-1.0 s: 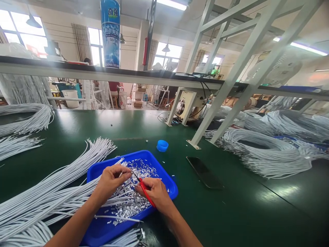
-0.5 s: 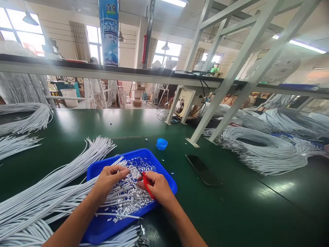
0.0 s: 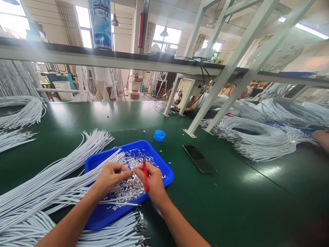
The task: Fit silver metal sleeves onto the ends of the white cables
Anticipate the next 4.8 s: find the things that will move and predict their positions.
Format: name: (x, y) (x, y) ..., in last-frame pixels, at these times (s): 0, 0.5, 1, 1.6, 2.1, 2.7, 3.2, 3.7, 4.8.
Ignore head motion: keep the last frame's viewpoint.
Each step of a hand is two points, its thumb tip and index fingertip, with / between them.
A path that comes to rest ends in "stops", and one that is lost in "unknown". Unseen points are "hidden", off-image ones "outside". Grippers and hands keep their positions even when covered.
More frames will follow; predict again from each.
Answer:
red-handled scissors: (145, 174) (162, 162) (138, 186) (137, 188) (136, 189) (131, 185) (146, 174) (144, 179) (79, 200)
left hand: (168, 173)/(164, 180) (165, 175)/(165, 175) (158, 175)/(156, 171) (160, 173)/(158, 172) (160, 170)/(159, 176) (163, 180)/(160, 184) (154, 166)/(154, 165) (151, 175)/(155, 174) (128, 176)/(129, 173)
right hand: (171, 171)/(174, 178) (190, 157)/(190, 166) (165, 180)/(176, 186) (167, 183)/(180, 187) (166, 183)/(178, 187) (167, 174)/(169, 182) (174, 173)/(175, 174) (176, 180)/(177, 183) (124, 180)/(128, 171)

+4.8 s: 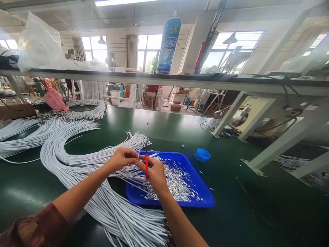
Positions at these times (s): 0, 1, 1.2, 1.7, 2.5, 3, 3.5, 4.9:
red-handled scissors: (147, 163) (151, 169) (150, 167) (151, 168) (151, 170) (152, 171) (152, 173) (153, 174)
bundle of white cables: (122, 173) (130, 169) (130, 169) (125, 169) (124, 170) (122, 171) (122, 170) (124, 168)
left hand: (176, 161)/(175, 160) (151, 174)/(159, 175) (150, 174)/(157, 174) (149, 169)/(159, 163) (149, 170)/(157, 169) (147, 171)/(151, 174) (144, 173)/(150, 174) (152, 170)/(151, 173)
right hand: (173, 163)/(173, 159) (180, 168)/(179, 172) (179, 167)/(179, 171) (181, 170)/(179, 174) (177, 172)/(179, 178) (176, 171)/(180, 178) (178, 172)/(180, 178) (179, 172)/(180, 177)

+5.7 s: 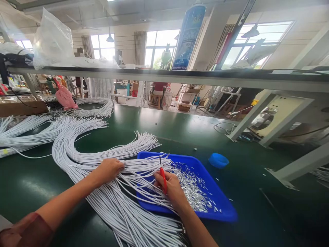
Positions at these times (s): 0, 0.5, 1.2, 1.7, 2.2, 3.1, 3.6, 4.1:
red-handled scissors: (163, 176) (164, 178) (172, 180) (186, 177) (187, 171) (186, 174) (181, 175) (182, 175)
bundle of white cables: (132, 169) (130, 168) (155, 154) stops
single white cable: hidden hidden (113, 149) (107, 126) (156, 150) (172, 169) (168, 170) (169, 173)
left hand: (155, 168)/(157, 172) (154, 169)/(156, 174) (153, 152)/(151, 158) (139, 122)/(140, 124) (187, 159)/(186, 163) (203, 186)/(199, 186) (200, 182)/(197, 191) (200, 186)/(197, 192)
right hand: (190, 174)/(190, 181) (190, 175)/(189, 181) (197, 173)/(196, 178) (213, 174)/(210, 175) (216, 176)/(211, 173) (205, 180)/(207, 184) (206, 180)/(203, 190) (202, 184)/(202, 185)

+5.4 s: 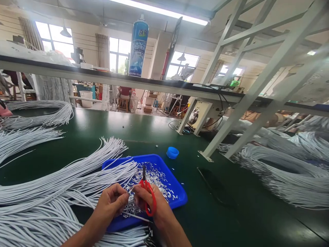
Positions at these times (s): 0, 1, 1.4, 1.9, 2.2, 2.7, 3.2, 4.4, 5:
red-handled scissors: (146, 192) (135, 198) (141, 202) (136, 207) (135, 207) (146, 195) (148, 197) (132, 217) (167, 200)
single white cable: (129, 192) (129, 190) (119, 184) (116, 188) (118, 191) (126, 194) (131, 200) (110, 223) (41, 231)
left hand: (166, 194)/(160, 201) (164, 192)/(163, 192) (159, 184)/(160, 184) (160, 187)/(160, 186) (161, 187)/(161, 194) (164, 191)/(162, 200) (169, 201)/(166, 205) (157, 212)/(154, 226) (132, 200)/(134, 198)
right hand: (172, 186)/(170, 196) (167, 195)/(166, 202) (168, 197)/(172, 202) (165, 201)/(178, 210) (163, 201)/(176, 211) (169, 192)/(168, 195) (172, 191)/(172, 203) (159, 214)/(164, 223) (189, 177)/(193, 188)

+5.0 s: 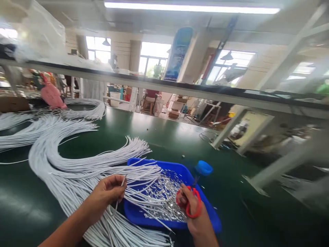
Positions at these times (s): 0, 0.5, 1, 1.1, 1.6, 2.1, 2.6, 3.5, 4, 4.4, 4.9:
red-handled scissors: (190, 200) (195, 203) (201, 206) (198, 209) (186, 190) (185, 182) (188, 180) (180, 188) (177, 190) (173, 185) (173, 177)
single white cable: (122, 184) outside outside outside hidden hidden hidden hidden hidden hidden hidden
left hand: (163, 187)/(163, 186) (63, 186)/(59, 186) (102, 160)/(96, 167) (137, 157)/(136, 159) (179, 172)/(179, 164) (184, 182)/(183, 181) (197, 195)/(196, 192) (200, 183)/(199, 182) (201, 187)/(198, 187) (200, 182)/(196, 189) (201, 189)/(191, 194)

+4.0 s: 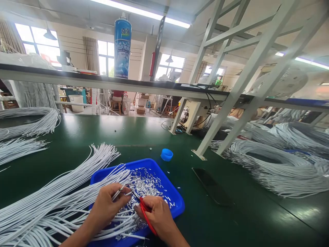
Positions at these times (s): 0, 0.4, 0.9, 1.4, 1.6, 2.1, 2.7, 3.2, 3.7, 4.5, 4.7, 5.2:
red-handled scissors: (144, 211) (139, 209) (134, 201) (163, 196) (158, 194) (145, 195) (146, 200) (145, 204) (146, 208) (146, 217) (162, 206) (144, 206)
left hand: (168, 198)/(166, 197) (165, 193)/(164, 201) (169, 200)/(159, 211) (170, 222)/(169, 215) (153, 179)/(155, 183) (167, 189)/(165, 188) (170, 188)/(169, 187) (171, 186)/(170, 191) (170, 191)/(171, 191) (174, 202)/(166, 213) (170, 201)/(171, 203) (164, 190)/(165, 191)
right hand: (174, 209)/(188, 215) (169, 208)/(182, 216) (169, 200)/(173, 207) (189, 188)/(194, 199) (184, 188)/(188, 201) (174, 194)/(178, 200) (173, 200)/(184, 210) (174, 202)/(185, 212) (174, 204)/(183, 218) (174, 203)/(175, 209) (181, 192)/(180, 202) (173, 202)/(186, 210)

